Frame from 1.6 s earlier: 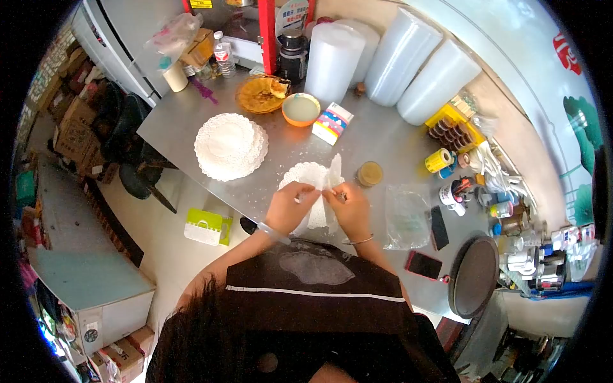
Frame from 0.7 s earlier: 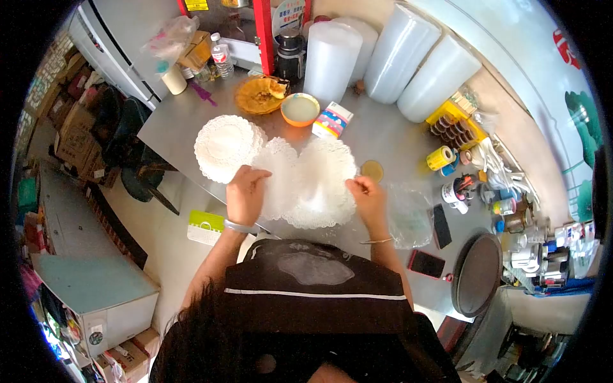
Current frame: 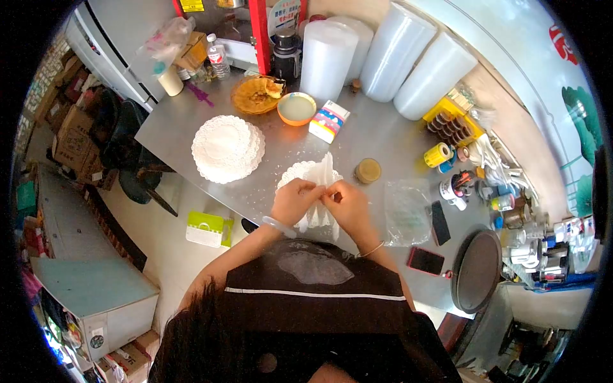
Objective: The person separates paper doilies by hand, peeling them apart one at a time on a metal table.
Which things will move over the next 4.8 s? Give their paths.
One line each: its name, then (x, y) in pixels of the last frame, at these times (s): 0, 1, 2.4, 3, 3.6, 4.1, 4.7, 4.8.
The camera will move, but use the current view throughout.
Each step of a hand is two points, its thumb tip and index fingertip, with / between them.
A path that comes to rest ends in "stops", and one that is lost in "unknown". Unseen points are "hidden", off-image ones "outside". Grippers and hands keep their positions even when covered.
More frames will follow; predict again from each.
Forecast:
bunch of white paper doilies: (320, 190) (306, 174) (224, 141) (230, 146) stops
bunch of white paper doilies: hidden hidden (308, 189) (313, 192) (311, 196) (308, 179) (316, 195) (321, 194)
left hand: (315, 188)/(312, 186) (301, 184)/(290, 169) (214, 154)/(214, 150) (275, 202)/(275, 200) (290, 202)/(287, 207) (294, 192)/(298, 184) (306, 200)/(296, 181) (321, 207)/(311, 182)
right hand: (321, 195)/(330, 194) (297, 200)/(313, 167) (320, 199)/(318, 191) (318, 221)/(319, 212) (311, 213)/(312, 203) (349, 189)/(342, 188) (324, 198)/(333, 202) (318, 199)/(329, 203)

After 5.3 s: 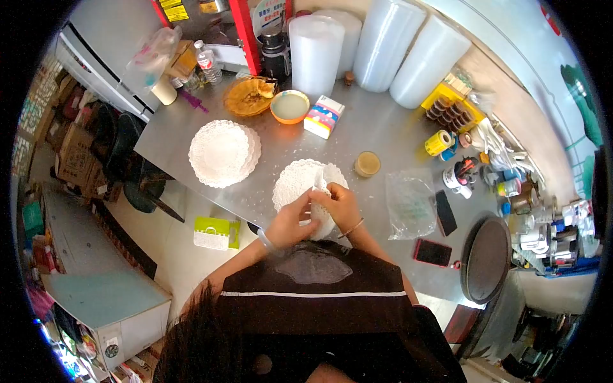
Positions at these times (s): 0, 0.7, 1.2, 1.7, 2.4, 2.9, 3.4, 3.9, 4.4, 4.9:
bunch of white paper doilies: (321, 199) (313, 199) (283, 179) (321, 189) (312, 189) (305, 182) (310, 186) (303, 200) (310, 192) (309, 191)
left hand: (318, 223)/(315, 189) (310, 202)/(313, 198) (228, 175)/(219, 160) (312, 207)/(306, 192) (269, 187)/(266, 197) (301, 202)/(301, 187) (299, 197)/(290, 183) (291, 185)/(288, 186) (295, 194)/(292, 187) (285, 181)/(286, 185)
right hand: (313, 193)/(325, 201) (313, 198)/(319, 200) (332, 190)/(338, 199) (314, 195)/(323, 198) (354, 183)/(364, 163) (309, 183)/(308, 191) (322, 187)/(334, 196) (308, 198)/(319, 202) (319, 190)/(335, 195) (314, 191)/(318, 196)

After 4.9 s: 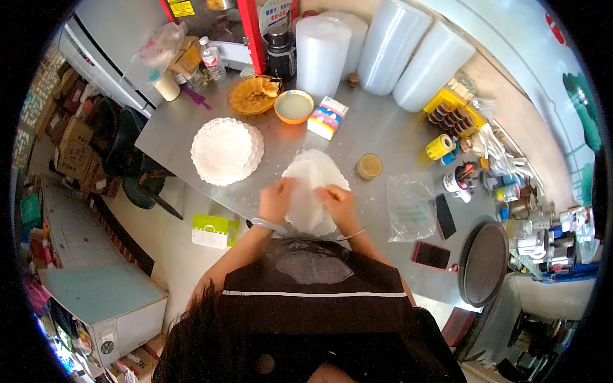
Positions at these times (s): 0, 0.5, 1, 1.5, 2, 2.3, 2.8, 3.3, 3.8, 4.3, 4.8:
bunch of white paper doilies: (312, 191) (316, 171) (314, 174) (310, 195) (224, 152) stops
bunch of white paper doilies: hidden hidden hidden hidden (310, 191) (311, 194) (314, 191) (310, 190) (314, 190) (313, 203) (297, 193)
left hand: (289, 180)/(289, 184) (313, 208)/(328, 193) (283, 186)/(287, 175) (295, 204)/(299, 191) (215, 168)/(210, 165) (235, 184)/(221, 175) (296, 185)/(302, 191) (298, 193)/(302, 195) (280, 196)/(276, 189) (299, 191)/(300, 190) (260, 183)/(254, 170)
right hand: (318, 192)/(321, 196) (324, 177)/(322, 176) (334, 193)/(336, 176) (329, 186)/(338, 172) (312, 224)/(312, 206) (318, 222)/(317, 214) (322, 210)/(322, 200) (354, 195)/(349, 198) (336, 191)/(342, 199) (317, 200)/(319, 200) (334, 189)/(343, 196)

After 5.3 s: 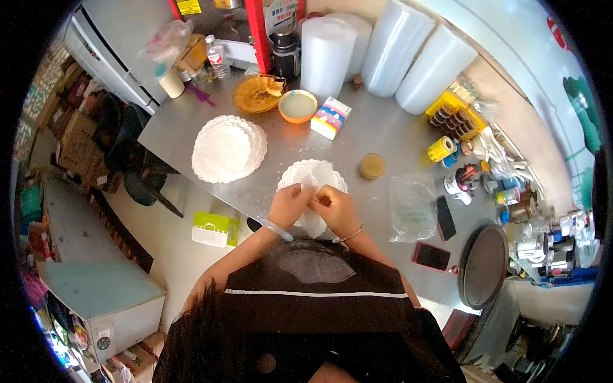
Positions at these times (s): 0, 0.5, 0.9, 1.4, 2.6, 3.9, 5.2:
bunch of white paper doilies: (311, 198) (268, 183) (292, 183) (262, 176) (305, 186) (318, 185) (293, 160)
left hand: (310, 189)/(308, 193) (256, 180)/(262, 157) (275, 181)/(260, 156) (246, 178)/(250, 147) (277, 169)/(276, 181) (301, 183)/(301, 192) (293, 186)/(293, 178)
right hand: (308, 201)/(317, 200) (354, 176)/(357, 175) (306, 198)/(306, 187) (347, 190)/(351, 192) (375, 168)/(379, 169) (305, 201)/(315, 202) (296, 179)/(299, 174)

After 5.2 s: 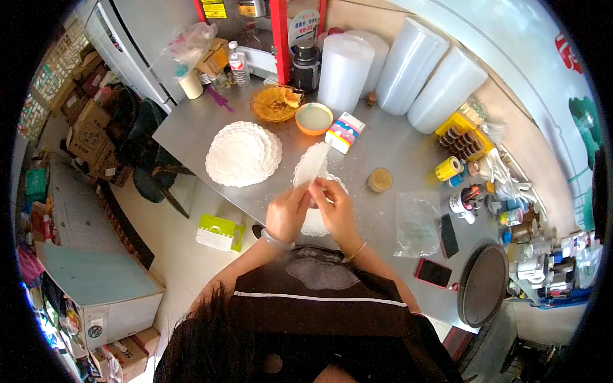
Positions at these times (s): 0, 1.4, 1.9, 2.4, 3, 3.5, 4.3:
bunch of white paper doilies: (310, 169) (319, 190) (330, 175) (311, 188) (242, 149) stops
left hand: (309, 194)/(309, 186) (306, 196)/(307, 186) (322, 212)/(338, 199) (292, 193)/(298, 185) (229, 169)/(233, 163) (206, 172)/(195, 180) (250, 207)/(251, 205)
right hand: (312, 188)/(315, 183) (333, 191)/(341, 193) (338, 185)/(342, 173) (346, 194)/(340, 184) (335, 193)/(336, 184) (289, 135)/(288, 131) (319, 232)/(320, 214)

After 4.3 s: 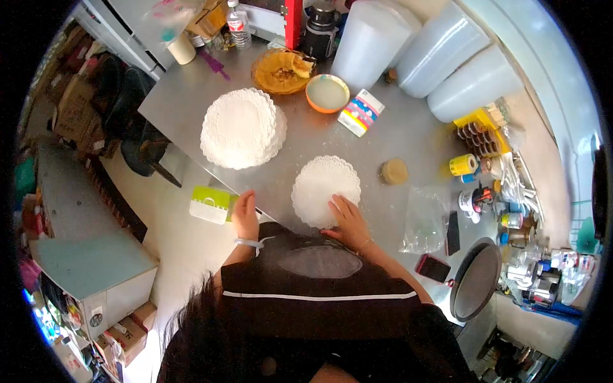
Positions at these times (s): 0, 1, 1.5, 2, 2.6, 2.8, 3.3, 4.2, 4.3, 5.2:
bunch of white paper doilies: (326, 191) (321, 186) (339, 198) (326, 184) (354, 199) (331, 189) (306, 198) (320, 187) stops
left hand: (250, 197)/(251, 193) (311, 196)/(313, 179) (316, 203)/(300, 188) (277, 179)/(278, 170) (338, 191)/(334, 192) (291, 185)/(291, 182) (293, 201)/(290, 192) (309, 190)/(309, 200) (309, 190)/(311, 196) (279, 193)/(278, 187)
right hand: (327, 227)/(330, 209) (356, 201)/(349, 201) (368, 208)/(373, 213) (371, 201)/(371, 209) (347, 209)/(352, 207) (382, 196)/(378, 196) (309, 235)/(307, 220) (345, 214)/(346, 200) (370, 199)/(385, 182) (385, 188)/(386, 193)

